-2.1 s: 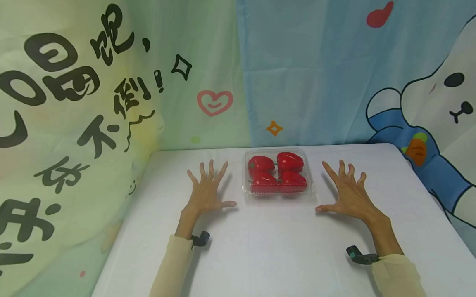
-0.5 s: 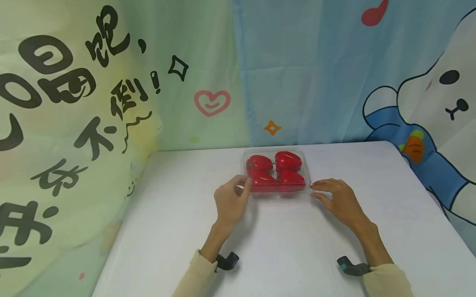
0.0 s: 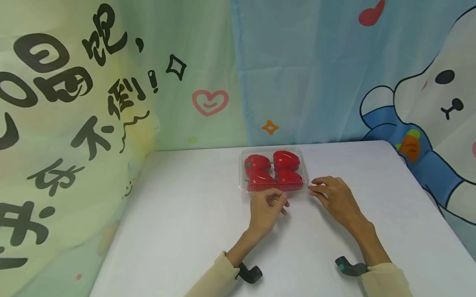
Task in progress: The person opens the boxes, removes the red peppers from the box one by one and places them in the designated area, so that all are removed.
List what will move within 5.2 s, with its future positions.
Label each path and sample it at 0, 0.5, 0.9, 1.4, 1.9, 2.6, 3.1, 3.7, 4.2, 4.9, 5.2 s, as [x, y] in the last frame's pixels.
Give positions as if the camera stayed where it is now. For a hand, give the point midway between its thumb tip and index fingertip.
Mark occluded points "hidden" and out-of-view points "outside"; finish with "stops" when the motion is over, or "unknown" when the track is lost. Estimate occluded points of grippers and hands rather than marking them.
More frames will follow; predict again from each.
left hand: [292, 195] [310, 204] [313, 197] [315, 193] stops
right hand: [314, 190] [315, 190] [316, 189] [317, 188] [317, 188] [316, 187] [316, 187] [315, 187] [312, 184] [314, 165] [314, 158]

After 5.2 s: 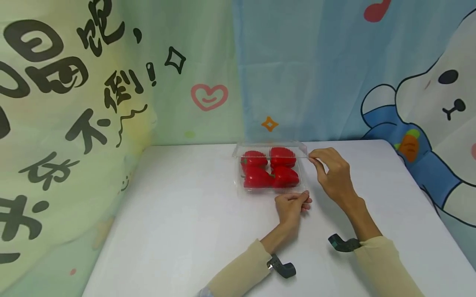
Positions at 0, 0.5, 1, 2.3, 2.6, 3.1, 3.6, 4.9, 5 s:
clear plastic clamshell box: [270, 169] [270, 169] [270, 169] [270, 171] [269, 172] [266, 174] [267, 179] [270, 186] [270, 185]
red bell pepper: [285, 177] [285, 177] [285, 177] [284, 185] [283, 189] [282, 198] [284, 204] [288, 209] [288, 209]
red bell pepper: [283, 158] [283, 158] [283, 158] [282, 164] [281, 168] [280, 176] [282, 181] [285, 185] [285, 185]
left hand: [313, 191] [288, 195] [238, 182] [241, 191] [240, 196] [237, 202] [238, 210] [241, 215] [241, 215]
right hand: [313, 157] [315, 155] [314, 154] [315, 146] [314, 141] [307, 136] [300, 142] [299, 154] [299, 155]

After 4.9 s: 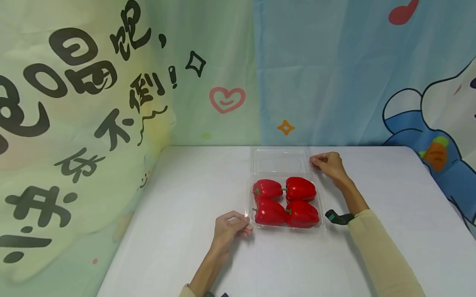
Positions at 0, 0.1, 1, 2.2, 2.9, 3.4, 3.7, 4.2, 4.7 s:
left hand: [255, 217] [255, 217] [254, 218] [248, 185] [256, 177] stops
right hand: [315, 159] [315, 159] [326, 158] [319, 189] [313, 202] [310, 207] [308, 209] stops

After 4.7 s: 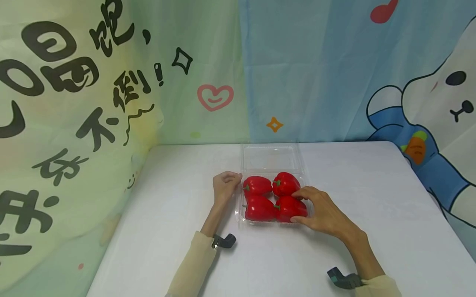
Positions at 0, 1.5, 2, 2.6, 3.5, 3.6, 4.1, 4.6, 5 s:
red bell pepper: [291, 209] [292, 208] [292, 207] [293, 207] [297, 203] [297, 203] [298, 201] [301, 198] [306, 194]
right hand: [296, 207] [297, 205] [297, 204] [297, 203] [299, 201] [299, 200] [300, 198] [304, 195] [308, 192]

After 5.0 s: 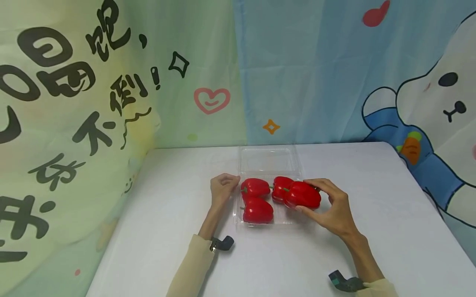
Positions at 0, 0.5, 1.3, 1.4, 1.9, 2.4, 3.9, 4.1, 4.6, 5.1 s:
red bell pepper: [303, 196] [312, 189] [322, 184] [323, 182] [328, 180] [327, 179] [323, 171] [322, 170] [322, 164] [321, 164]
right hand: [305, 193] [314, 186] [326, 179] [328, 178] [333, 175] [332, 174] [329, 166] [329, 164] [328, 160] [326, 160]

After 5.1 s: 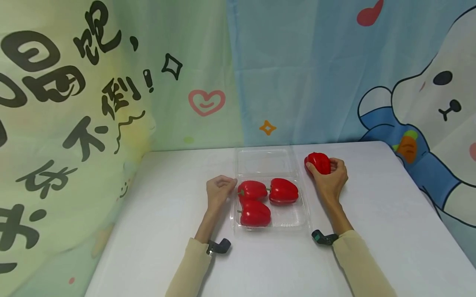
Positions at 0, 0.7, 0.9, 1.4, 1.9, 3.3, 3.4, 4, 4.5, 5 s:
right hand: [323, 160] [324, 162] [326, 161] [329, 160] [318, 165] [288, 184] stops

